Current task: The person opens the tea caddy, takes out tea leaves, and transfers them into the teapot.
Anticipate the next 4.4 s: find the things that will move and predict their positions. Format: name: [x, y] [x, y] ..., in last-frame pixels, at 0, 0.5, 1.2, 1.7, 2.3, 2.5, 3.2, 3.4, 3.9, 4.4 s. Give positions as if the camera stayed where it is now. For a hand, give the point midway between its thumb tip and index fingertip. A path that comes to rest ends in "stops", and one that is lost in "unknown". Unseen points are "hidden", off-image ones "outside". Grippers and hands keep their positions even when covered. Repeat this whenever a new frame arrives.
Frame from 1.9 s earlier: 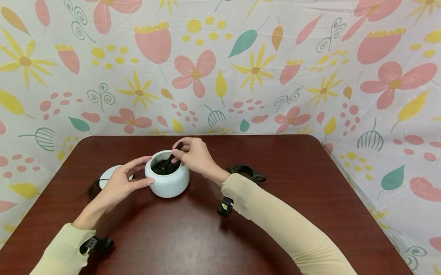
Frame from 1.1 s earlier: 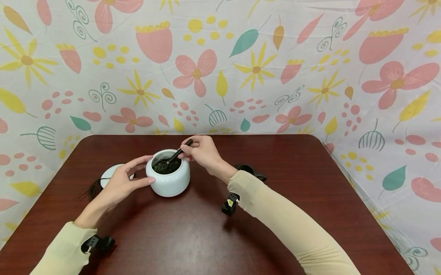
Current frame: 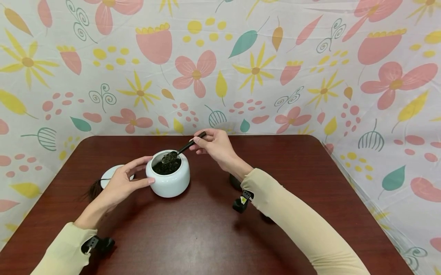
dark long-handled tea scoop: [185, 147] [211, 143] [250, 156] [262, 161] [262, 162] [262, 162] [260, 161] [259, 161] [245, 151] [199, 149]
right hand: [200, 138] [228, 133] [267, 148] [279, 153] [278, 155] [277, 155] [273, 155] [273, 155] [259, 144] [214, 140]

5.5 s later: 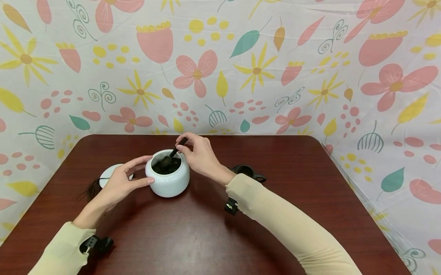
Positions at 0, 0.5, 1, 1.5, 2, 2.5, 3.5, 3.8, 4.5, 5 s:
dark long-handled tea scoop: [174, 152] [172, 154] [170, 156] [169, 157] [171, 155] [175, 156] [180, 155] [181, 154] [185, 149] [191, 148]
right hand: [183, 145] [179, 148] [175, 150] [174, 153] [176, 152] [183, 151] [193, 148] [194, 147] [198, 141] [206, 139]

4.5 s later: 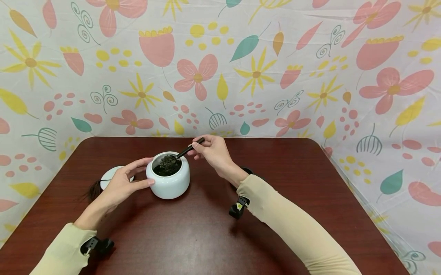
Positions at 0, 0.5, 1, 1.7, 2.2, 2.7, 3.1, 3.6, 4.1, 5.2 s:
dark long-handled tea scoop: [185, 150] [191, 149] [207, 146] [243, 152] [258, 160] [265, 164] [265, 165] [264, 165] [263, 164] [246, 152]
right hand: [199, 143] [207, 140] [224, 137] [260, 145] [276, 153] [282, 157] [282, 158] [279, 158] [276, 160] [261, 146]

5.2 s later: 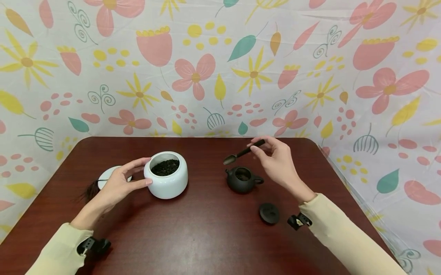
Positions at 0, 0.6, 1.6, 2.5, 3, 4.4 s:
dark long-handled tea scoop: [244, 151] [194, 143] [173, 154] [167, 156] [167, 156] [173, 157]
right hand: [258, 145] [207, 137] [179, 149] [172, 153] [173, 153] [183, 150]

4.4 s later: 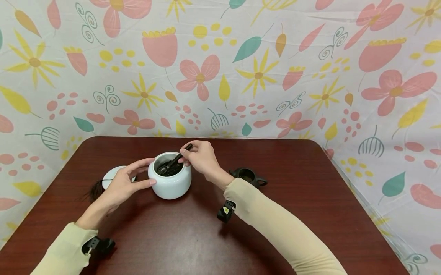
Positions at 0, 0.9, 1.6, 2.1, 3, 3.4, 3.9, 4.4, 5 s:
dark long-handled tea scoop: [177, 157] [180, 156] [176, 158] [175, 158] [181, 157] [184, 155] [188, 152] [200, 150] [224, 149]
right hand: [187, 151] [186, 151] [183, 153] [183, 153] [194, 148] [197, 147] [204, 144] [218, 141] [242, 141]

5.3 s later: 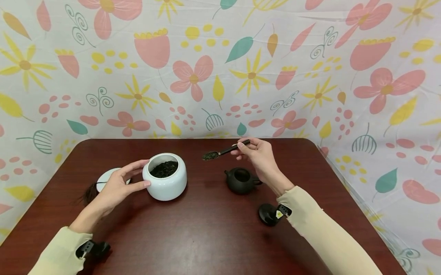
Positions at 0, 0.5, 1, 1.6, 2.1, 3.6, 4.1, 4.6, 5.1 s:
dark long-handled tea scoop: [227, 150] [247, 155] [259, 164] [261, 166] [259, 166] [268, 164] [284, 166] [299, 179] [303, 185]
right hand: [245, 142] [265, 148] [277, 157] [278, 159] [273, 161] [282, 161] [301, 164] [315, 178] [320, 185]

